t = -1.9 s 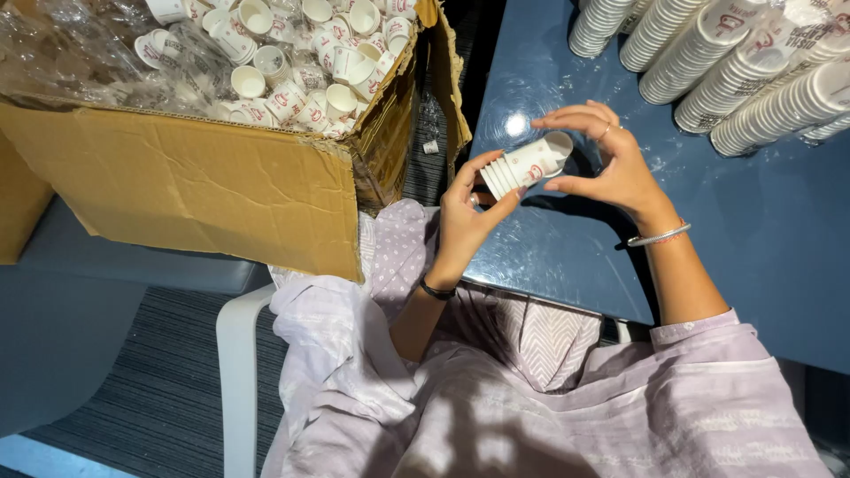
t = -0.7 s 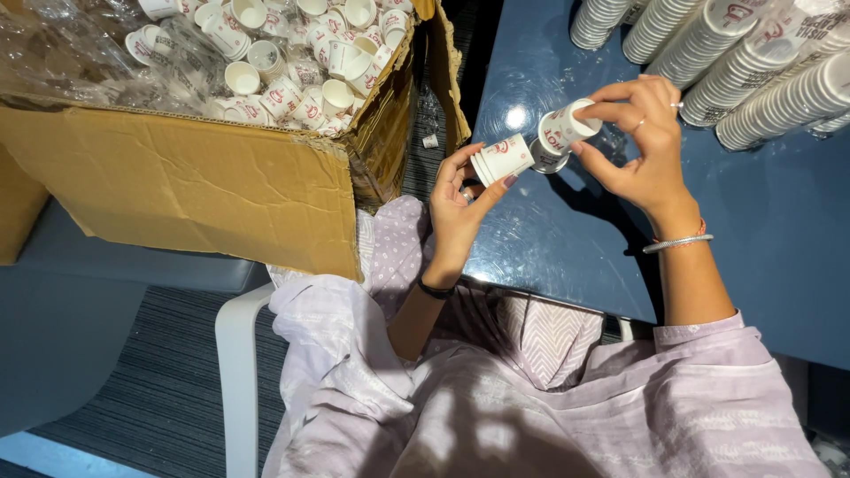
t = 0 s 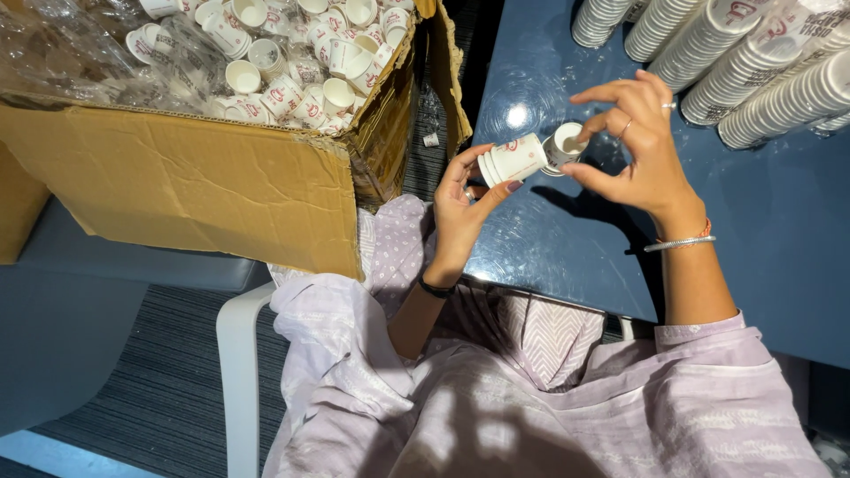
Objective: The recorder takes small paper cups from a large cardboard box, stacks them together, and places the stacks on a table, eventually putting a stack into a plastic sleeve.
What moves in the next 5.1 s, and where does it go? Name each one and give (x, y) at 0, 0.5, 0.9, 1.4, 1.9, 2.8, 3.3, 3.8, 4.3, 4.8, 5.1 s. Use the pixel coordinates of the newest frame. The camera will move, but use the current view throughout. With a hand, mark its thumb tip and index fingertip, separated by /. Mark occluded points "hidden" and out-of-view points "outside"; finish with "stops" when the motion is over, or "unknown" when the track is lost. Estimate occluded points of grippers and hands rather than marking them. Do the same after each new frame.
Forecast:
short stack of white paper cups: (513, 159) (505, 161) (520, 170) (502, 164) (518, 175) (572, 140) (575, 161) stops
white paper cup with red print: hidden (600, 121) (565, 149) (565, 149) hidden hidden hidden hidden hidden hidden hidden
left hand: (513, 185)/(491, 147) (511, 182)/(488, 144) (521, 193)/(504, 151) (517, 189)/(496, 150) (520, 196)/(511, 160) (510, 179)/(521, 174) (334, 1)/outside (350, 143)/(317, 127) (344, 146)/(318, 141) (352, 155)/(371, 114) (355, 134)/(374, 119)
right hand: (563, 169)/(588, 143) (605, 136)/(616, 103) (546, 197)/(545, 141) (605, 127)/(613, 96) (538, 201)/(540, 161) (581, 152)/(595, 131) (615, 150)/(615, 135) (603, 148)/(607, 133) stops

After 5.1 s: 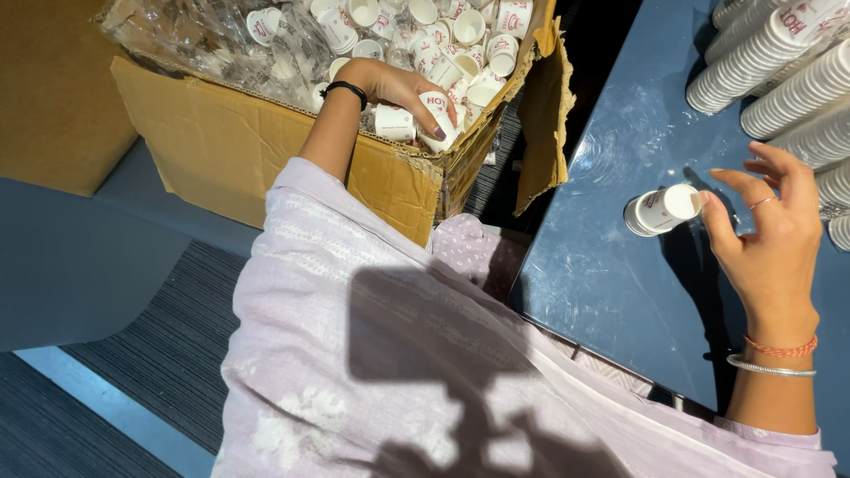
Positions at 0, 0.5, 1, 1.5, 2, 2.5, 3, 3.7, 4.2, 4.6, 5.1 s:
white paper cup with red print: (437, 118) (436, 106) (424, 108) (485, 129) (566, 158) (683, 199) (696, 183) (687, 192) hidden hidden hidden
white paper cup with red print: hidden hidden hidden hidden hidden hidden (641, 207) (665, 225) (718, 182) (686, 198) (686, 198)
white paper cup with red print: hidden hidden (422, 139) (435, 135) (445, 83) (622, 208) (596, 207) (594, 212) (599, 199) (611, 202) (755, 195)
white paper cup with red print: (394, 123) (396, 119) (390, 135) (394, 133) (399, 90) (578, 239) (596, 264) (598, 274) (597, 259) (598, 260) (584, 247)
left hand: (438, 134)/(457, 121) (435, 124)/(452, 110) (421, 128)/(445, 117) (417, 144)/(455, 126) (425, 106)/(458, 79) (597, 245)/(650, 177) (589, 242)/(617, 182) (587, 249)/(620, 213) (599, 227)/(615, 202) (604, 227)/(621, 207) (567, 217)/(595, 207)
right hand: (705, 201)/(718, 183) (709, 191)/(726, 177) (719, 197)/(737, 175) (718, 201)/(734, 179) (726, 192)/(741, 182) (668, 233)/(733, 179) (672, 199)/(726, 167) (644, 243)/(686, 217) (693, 189)/(720, 175) (668, 207)/(719, 172) (704, 209)/(780, 198)

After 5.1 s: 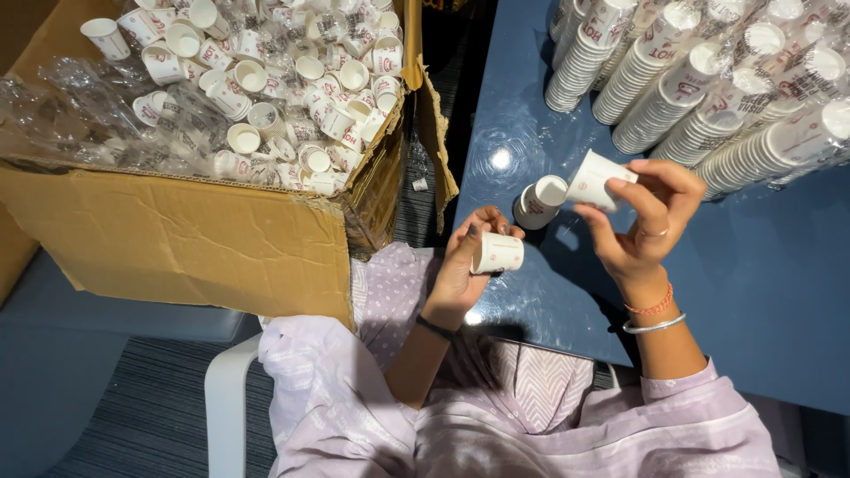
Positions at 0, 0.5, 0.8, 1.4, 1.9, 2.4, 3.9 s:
white paper cup with red print: (600, 182) (552, 192) (552, 192) (552, 192) (552, 192) (552, 192) hidden
white paper cup with red print: (497, 252) (494, 235) (493, 247) (507, 248) (515, 251) (537, 242) (557, 191)
left hand: (475, 229)/(501, 216) (461, 215)/(491, 213) (473, 214)/(498, 212) (468, 221)/(489, 236) (483, 224)/(502, 230) (480, 218)/(506, 220) (463, 206)/(486, 213)
right hand: (575, 200)/(620, 180) (532, 216)/(556, 169) (511, 266)/(503, 233) (520, 268)/(520, 220) (510, 263)/(523, 227) (522, 252)/(556, 222) (561, 194)/(586, 156)

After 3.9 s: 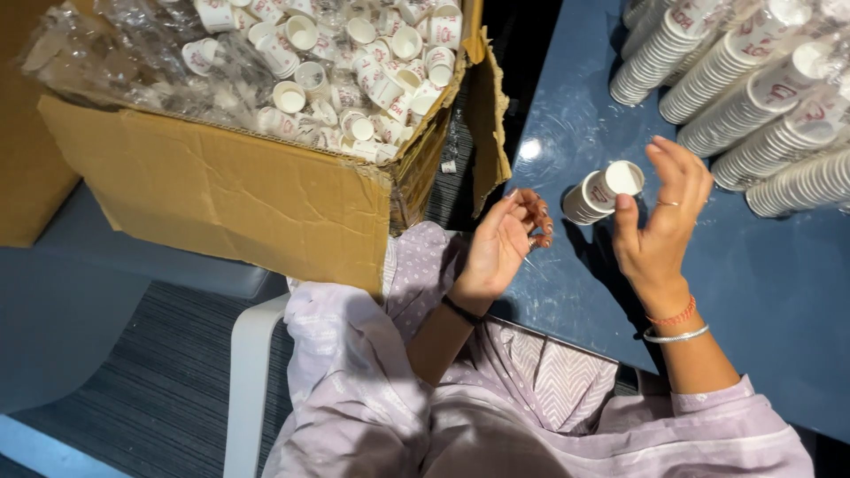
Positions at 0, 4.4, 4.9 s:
white paper cup with red print: hidden (404, 80) (641, 153)
left hand: (506, 190)/(529, 200) (376, 88)/(378, 71) (600, 205)/(581, 128)
right hand: (618, 189)/(652, 150) (681, 216)/(726, 198) (622, 180)/(660, 134)

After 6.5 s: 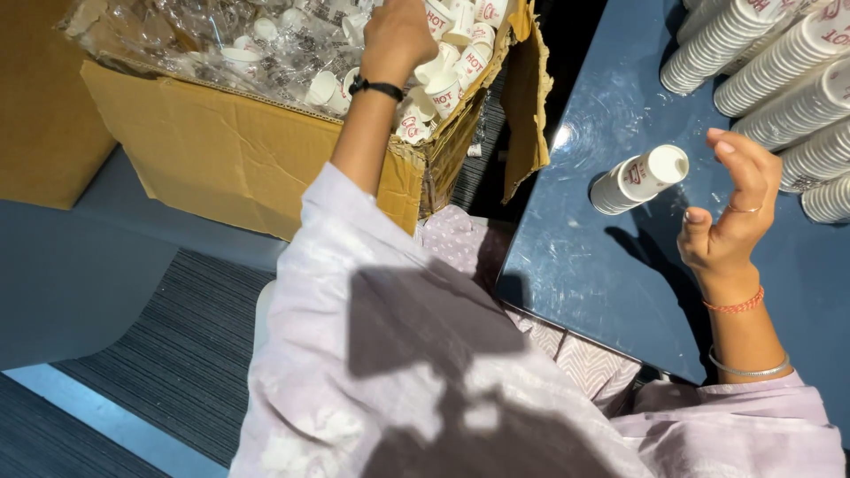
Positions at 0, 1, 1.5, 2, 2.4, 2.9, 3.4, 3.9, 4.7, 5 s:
white paper cup with red print: hidden hidden hidden (657, 193) (704, 171) (648, 152) (649, 154) (649, 154) hidden hidden
short stack of white paper cups: hidden hidden hidden (609, 230) (586, 217) (584, 204) (596, 224) (612, 212) (608, 220) (615, 210)
white paper cup with red print: hidden hidden hidden hidden hidden hidden hidden (707, 162) (649, 155) (649, 155)
left hand: (422, 32)/(416, 10) (410, 51)/(432, 7) outside (632, 235)/(667, 216) (596, 219)/(590, 191) (591, 204)/(591, 172) (602, 227)/(576, 199) (579, 204)/(578, 195) (572, 205)/(576, 183) (582, 209)/(571, 199)
right hand: (687, 204)/(722, 142) (682, 202)/(720, 141) (664, 214)/(700, 157) (707, 230)/(757, 158) (684, 186)/(748, 168) (637, 164)/(666, 150) (587, 246)/(630, 211) (681, 183)/(733, 164) (612, 252)/(676, 210) (697, 199)/(758, 183)

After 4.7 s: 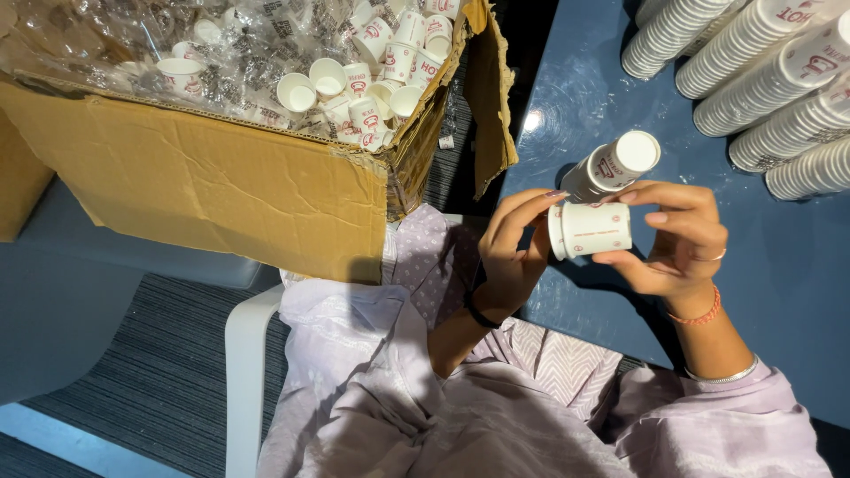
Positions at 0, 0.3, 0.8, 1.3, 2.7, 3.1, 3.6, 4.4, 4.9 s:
short stack of white paper cups: (587, 230) (593, 217) (594, 214) (659, 157) (638, 165) stops
white paper cup with red print: hidden (696, 170) (632, 154) hidden hidden hidden hidden hidden hidden
handful of white paper cups: hidden hidden hidden hidden hidden hidden (408, 101) (386, 68) (500, 90)
left hand: (549, 213)/(552, 192) (560, 215)/(548, 207) (562, 220)/(545, 210) (584, 218)/(581, 198) (403, 106)/(380, 70) (400, 136)/(383, 74) (402, 115)/(394, 70) (384, 70)/(397, 35) (464, 86)/(493, 34)
right hand: (593, 261)/(655, 216) (675, 200)/(736, 183) (615, 233)/(640, 188) (636, 176)/(666, 157) (643, 207)/(717, 159) (642, 207)/(716, 158) (643, 208)/(714, 156) (643, 205)/(711, 156) (617, 220)/(687, 192)

